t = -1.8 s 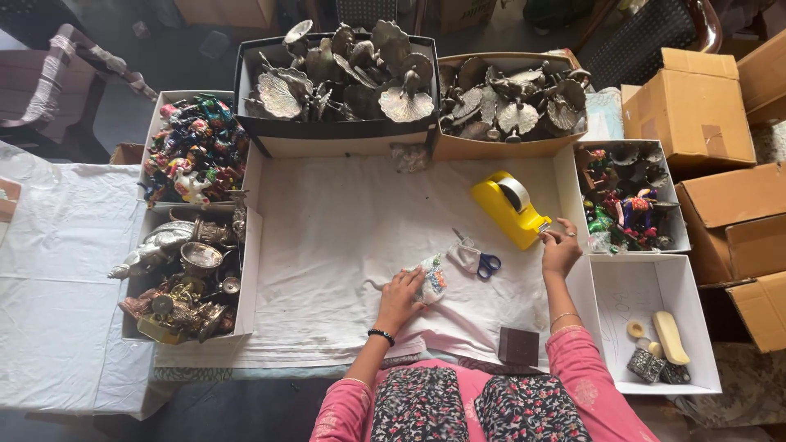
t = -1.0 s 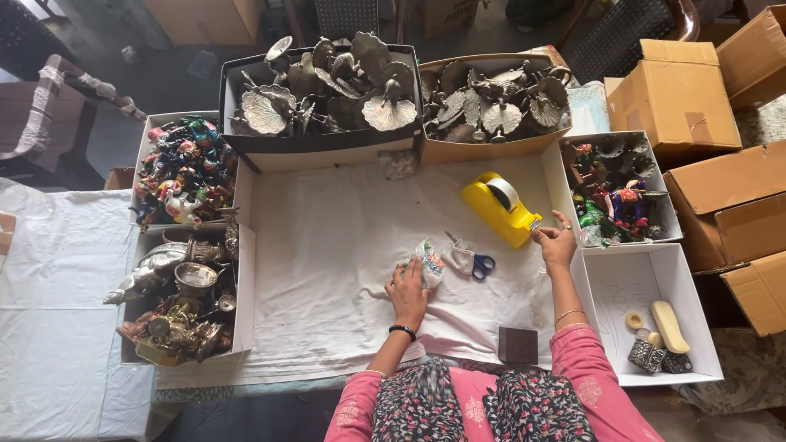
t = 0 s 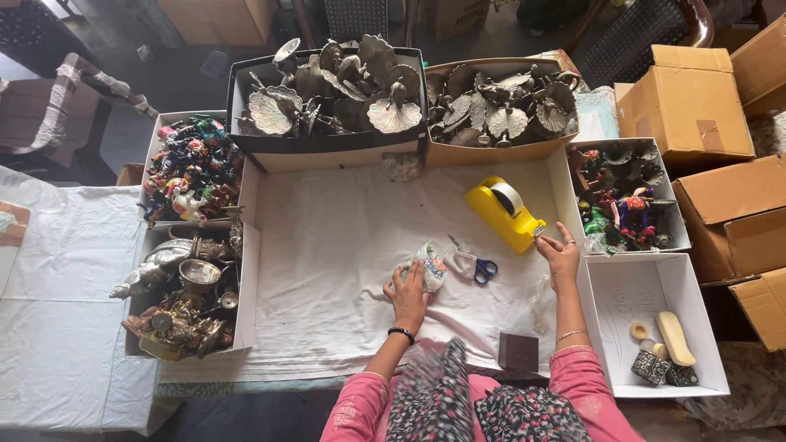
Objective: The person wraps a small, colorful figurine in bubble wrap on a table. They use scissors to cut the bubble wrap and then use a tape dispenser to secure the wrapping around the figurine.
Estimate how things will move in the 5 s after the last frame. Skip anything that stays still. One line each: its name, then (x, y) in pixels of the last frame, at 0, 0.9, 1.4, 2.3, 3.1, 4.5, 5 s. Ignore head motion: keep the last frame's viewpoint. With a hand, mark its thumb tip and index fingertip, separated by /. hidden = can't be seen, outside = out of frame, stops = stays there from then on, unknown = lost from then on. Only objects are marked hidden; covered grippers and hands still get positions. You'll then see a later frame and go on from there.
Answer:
right hand: (537, 239)/(558, 221) (537, 238)/(550, 230) (537, 236)/(544, 232) (537, 239)/(546, 234) (507, 271)/(514, 252) (421, 266)/(444, 229) (423, 271)/(452, 240)

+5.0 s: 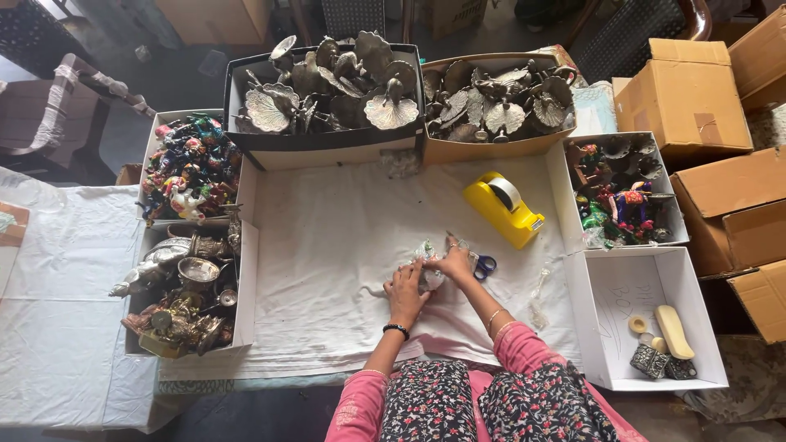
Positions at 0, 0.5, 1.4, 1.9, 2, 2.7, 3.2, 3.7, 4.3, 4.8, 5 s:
right hand: (424, 266)/(452, 235) (450, 268)/(444, 260) (534, 214)/(536, 209) (532, 217)/(536, 214) (531, 217)/(537, 215) (532, 210)/(534, 207) (543, 217)/(558, 207) (549, 221)/(543, 219) (545, 229)/(555, 217) (540, 233)/(550, 217) (539, 234)/(551, 217)

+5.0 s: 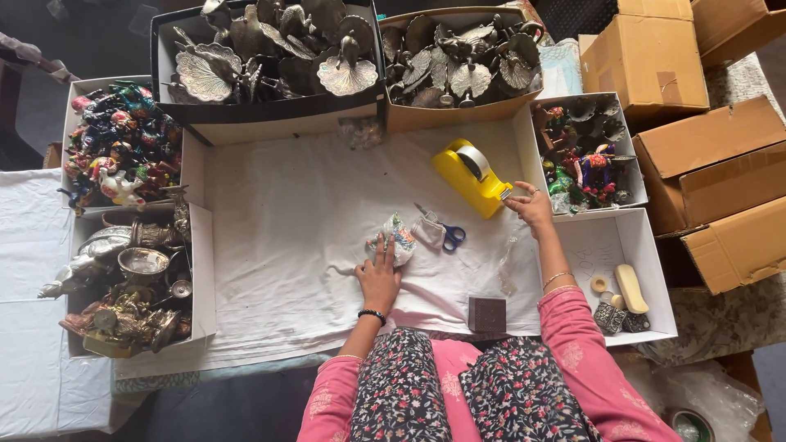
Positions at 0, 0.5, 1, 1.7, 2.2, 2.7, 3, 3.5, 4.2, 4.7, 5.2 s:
bubble-wrapped colorful figurine: (395, 241) (398, 241) (392, 243) (392, 240) (402, 241) (407, 244) (403, 243) (390, 244) (373, 252) (338, 185) (322, 147)
small crumpled white cloth: (429, 231) (429, 231) (429, 231) (429, 231) (429, 231) (429, 231) (429, 231) (429, 231) (383, 259) (400, 244) (402, 244)
left hand: (397, 272)/(390, 236) (398, 275)/(379, 235) (400, 268)/(362, 228) (379, 250)/(385, 223) (389, 252)/(393, 228) (402, 270)/(402, 226) (410, 273)/(397, 224) (375, 243)/(389, 244) (372, 259)/(383, 255) (337, 190)/(341, 185) (328, 159)/(308, 155)
right hand: (504, 201)/(515, 183) (470, 233)/(466, 226) (442, 223)/(412, 225) (441, 212)/(403, 215) (468, 211)/(447, 214) (470, 227)/(464, 223) (477, 231)/(472, 223) (458, 256)/(450, 247) (400, 270)/(391, 259) (409, 260)/(410, 244) (414, 258)/(414, 240)

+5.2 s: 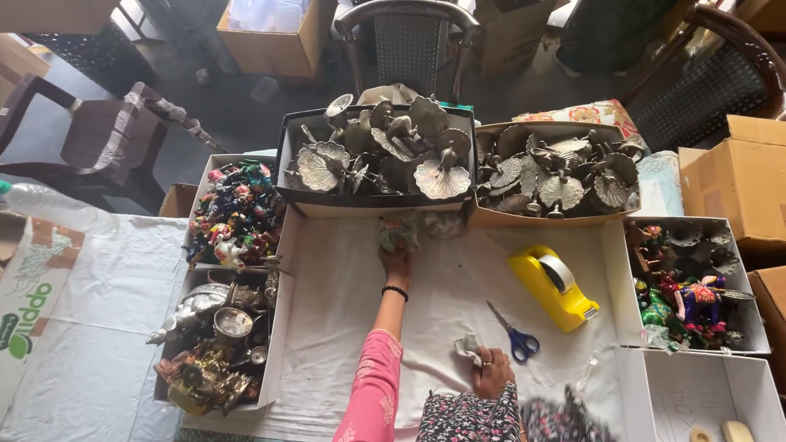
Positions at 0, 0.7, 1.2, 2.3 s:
bubble-wrapped colorful figurine: (398, 231) (402, 231) (413, 224) (412, 231)
left hand: (403, 243)/(384, 236) (398, 242)/(385, 232) (410, 237)/(402, 224) (385, 248)/(378, 235)

